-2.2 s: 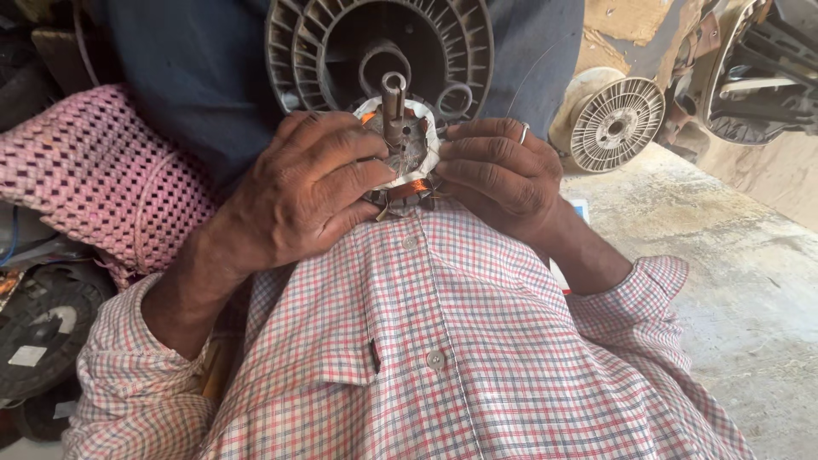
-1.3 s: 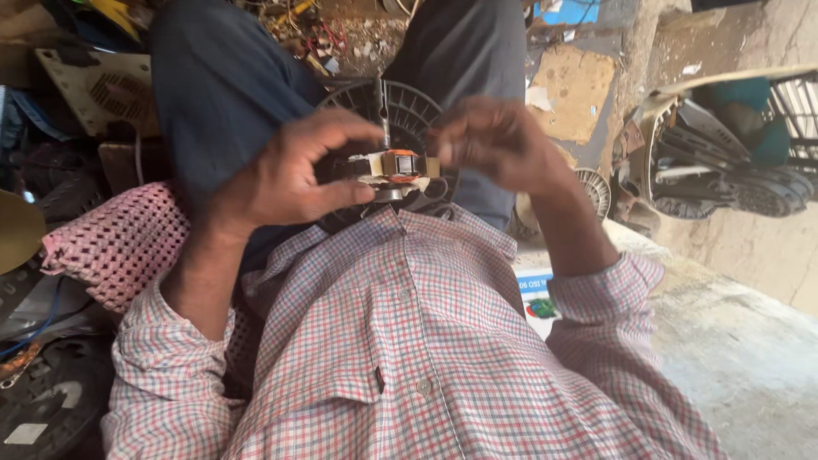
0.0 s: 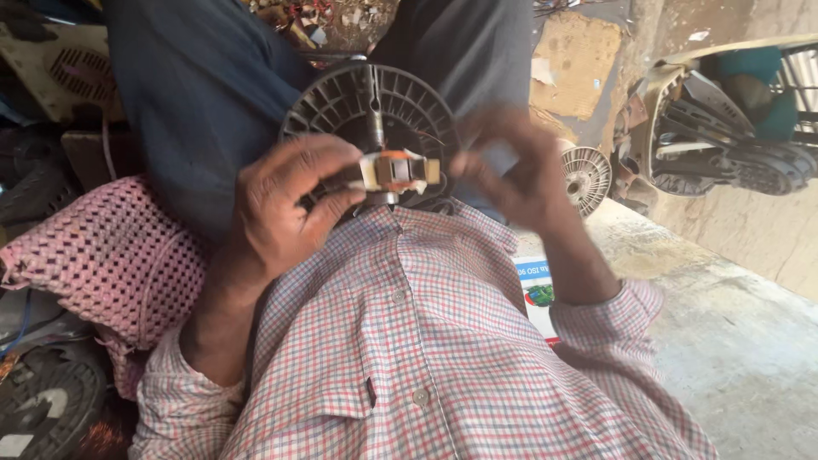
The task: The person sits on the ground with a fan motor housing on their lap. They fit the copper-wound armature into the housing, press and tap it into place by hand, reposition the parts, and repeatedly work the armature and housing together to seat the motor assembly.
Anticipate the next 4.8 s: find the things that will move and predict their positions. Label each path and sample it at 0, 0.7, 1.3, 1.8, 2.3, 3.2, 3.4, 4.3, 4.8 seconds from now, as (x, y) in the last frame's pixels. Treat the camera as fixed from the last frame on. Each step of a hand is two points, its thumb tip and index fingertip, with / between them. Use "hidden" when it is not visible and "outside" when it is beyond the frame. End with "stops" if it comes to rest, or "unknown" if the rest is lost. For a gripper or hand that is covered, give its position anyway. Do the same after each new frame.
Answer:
copper-wound motor armature with shaft: (390, 170) (378, 227) (380, 219) (377, 225) (376, 225) (382, 165) (379, 160) (390, 163) (385, 157)
left hand: (369, 194)/(355, 154) (357, 273)/(361, 260) (388, 252)/(421, 228) (356, 225)/(362, 207) (355, 266)/(350, 237) (362, 127)/(358, 100) (392, 114)/(381, 101) (376, 181)/(364, 177) (391, 215)/(390, 206)
right hand: (441, 163)/(455, 141) (424, 237)/(428, 213) (429, 291)/(422, 273) (418, 257)/(418, 227) (409, 272)/(414, 255) (420, 105)/(429, 106) (435, 101)/(447, 95) (403, 95)/(404, 79) (427, 173)/(409, 165)

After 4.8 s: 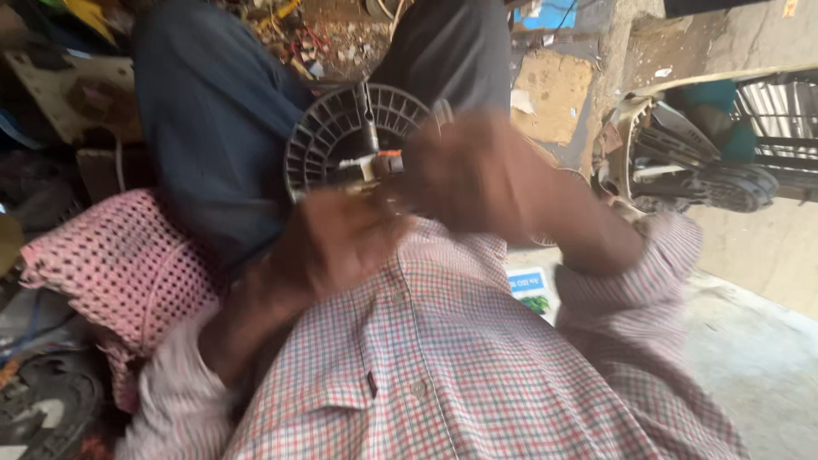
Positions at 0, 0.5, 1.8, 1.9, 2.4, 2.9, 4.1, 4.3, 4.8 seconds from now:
copper-wound motor armature with shaft: (380, 166) (378, 169) (385, 175) (389, 172) (378, 172) (382, 176) (385, 175) (404, 172) (382, 176)
left hand: (385, 219)/(384, 210) (398, 114)/(386, 103) (383, 221)/(374, 220) (370, 194)/(357, 186) (386, 214)/(386, 194) (420, 117)/(408, 100) (422, 129)/(411, 104) (385, 161)/(379, 154) (418, 148)/(405, 127)
right hand: (417, 184)/(400, 177) (438, 221)/(425, 208) (388, 149)/(383, 152) (389, 116)/(392, 108) (415, 200)/(404, 194) (432, 219)/(430, 214) (439, 164)/(436, 160) (413, 246)/(398, 242) (437, 193)/(430, 192)

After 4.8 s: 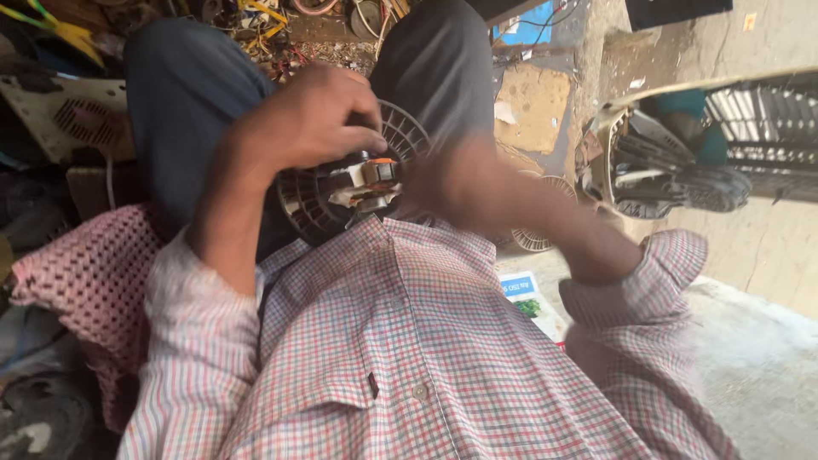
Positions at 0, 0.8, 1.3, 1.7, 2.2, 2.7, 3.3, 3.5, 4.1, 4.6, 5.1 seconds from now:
copper-wound motor armature with shaft: (369, 179) (389, 172) (377, 178) stops
left hand: (402, 152)/(389, 132) (397, 172)/(396, 157) (401, 209)/(398, 170) (379, 219)/(353, 195) (389, 128)/(380, 116) (366, 208)/(360, 205) (377, 161)/(376, 156) (360, 205)/(351, 204) (374, 223)/(368, 213) (390, 134)/(383, 129) (407, 148)/(394, 123)
right hand: (422, 195)/(416, 195) (403, 243)/(398, 237) (414, 137)/(412, 133) (397, 119)/(396, 111) (450, 86)/(455, 86) (373, 129)/(377, 121) (411, 257)/(394, 248) (373, 142)/(368, 133) (395, 167)/(382, 158) (418, 257)/(405, 244) (429, 147)/(420, 148)

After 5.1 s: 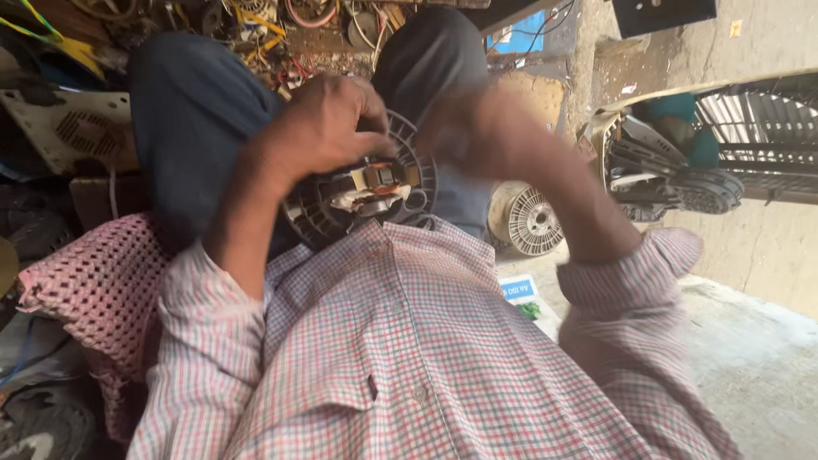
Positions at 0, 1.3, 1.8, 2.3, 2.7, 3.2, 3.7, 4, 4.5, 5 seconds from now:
copper-wound motor armature with shaft: (371, 183) (388, 180) (377, 180) (386, 181) (366, 186) (375, 186) (382, 182) (377, 185) stops
left hand: (404, 152)/(391, 128) (381, 186)/(390, 179) (410, 144)/(397, 130) (384, 143)/(366, 146) (385, 239)/(384, 225) (386, 166)/(379, 148) (381, 164)/(380, 129) (375, 214)/(367, 207) (394, 214)/(383, 204) (403, 146)/(388, 129)
right hand: (426, 151)/(417, 152) (409, 245)/(402, 238) (433, 193)/(417, 179) (418, 107)/(418, 102) (402, 196)/(398, 197) (412, 233)/(416, 228) (438, 76)/(447, 68) (380, 82)/(400, 75) (393, 111)/(419, 95) (440, 142)/(443, 132)

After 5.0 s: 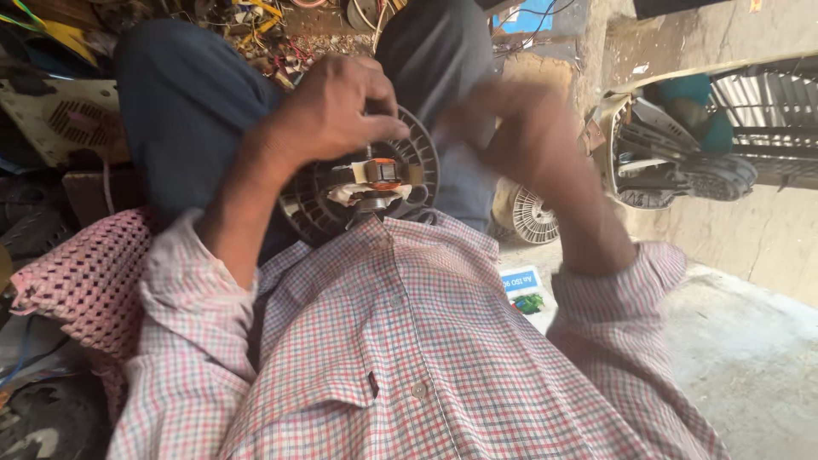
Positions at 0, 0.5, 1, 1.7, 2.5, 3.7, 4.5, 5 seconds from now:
left hand: (404, 135)/(388, 118) (378, 205)/(370, 201) (365, 196)/(361, 174) (380, 144)/(362, 127) (396, 139)/(374, 122) (339, 160)/(329, 149) (405, 138)/(381, 116) (342, 174)/(330, 158)
right hand: (443, 131)/(445, 120) (398, 159)/(392, 150) (372, 118)/(383, 108) (396, 110)/(396, 101) (425, 126)/(418, 123) (405, 91)/(396, 76) (431, 142)/(432, 140) (394, 92)/(394, 87)

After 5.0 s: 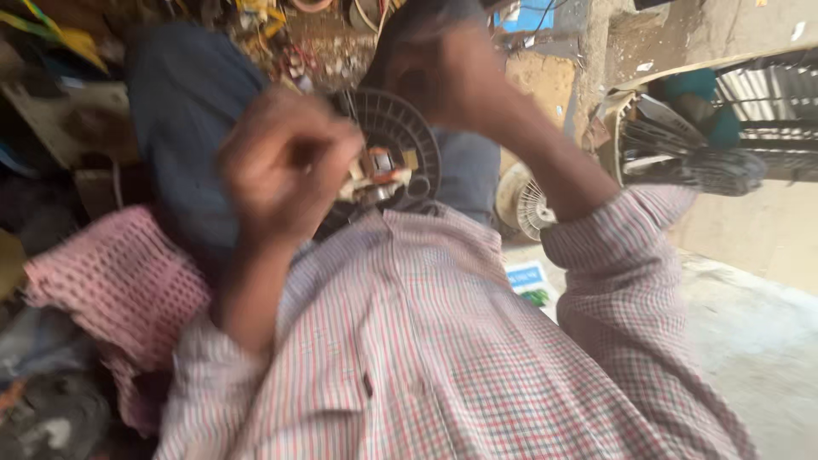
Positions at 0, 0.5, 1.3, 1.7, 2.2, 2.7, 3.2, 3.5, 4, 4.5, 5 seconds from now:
left hand: (343, 165)/(331, 150) (343, 225)/(340, 215) (336, 159)/(329, 148) (383, 218)/(379, 203) (396, 139)/(388, 121) (397, 127)/(376, 115) (343, 204)/(335, 192) (399, 129)/(381, 113) (367, 205)/(364, 176) (356, 139)/(342, 136) (364, 220)/(357, 209)
right hand: (393, 86)/(393, 80) (370, 136)/(364, 133) (387, 90)/(388, 80) (402, 208)/(383, 209) (406, 221)/(406, 213) (427, 104)/(424, 97) (378, 104)/(370, 96) (424, 202)/(419, 200) (396, 166)/(393, 153) (399, 101)/(408, 86) (380, 137)/(373, 128)

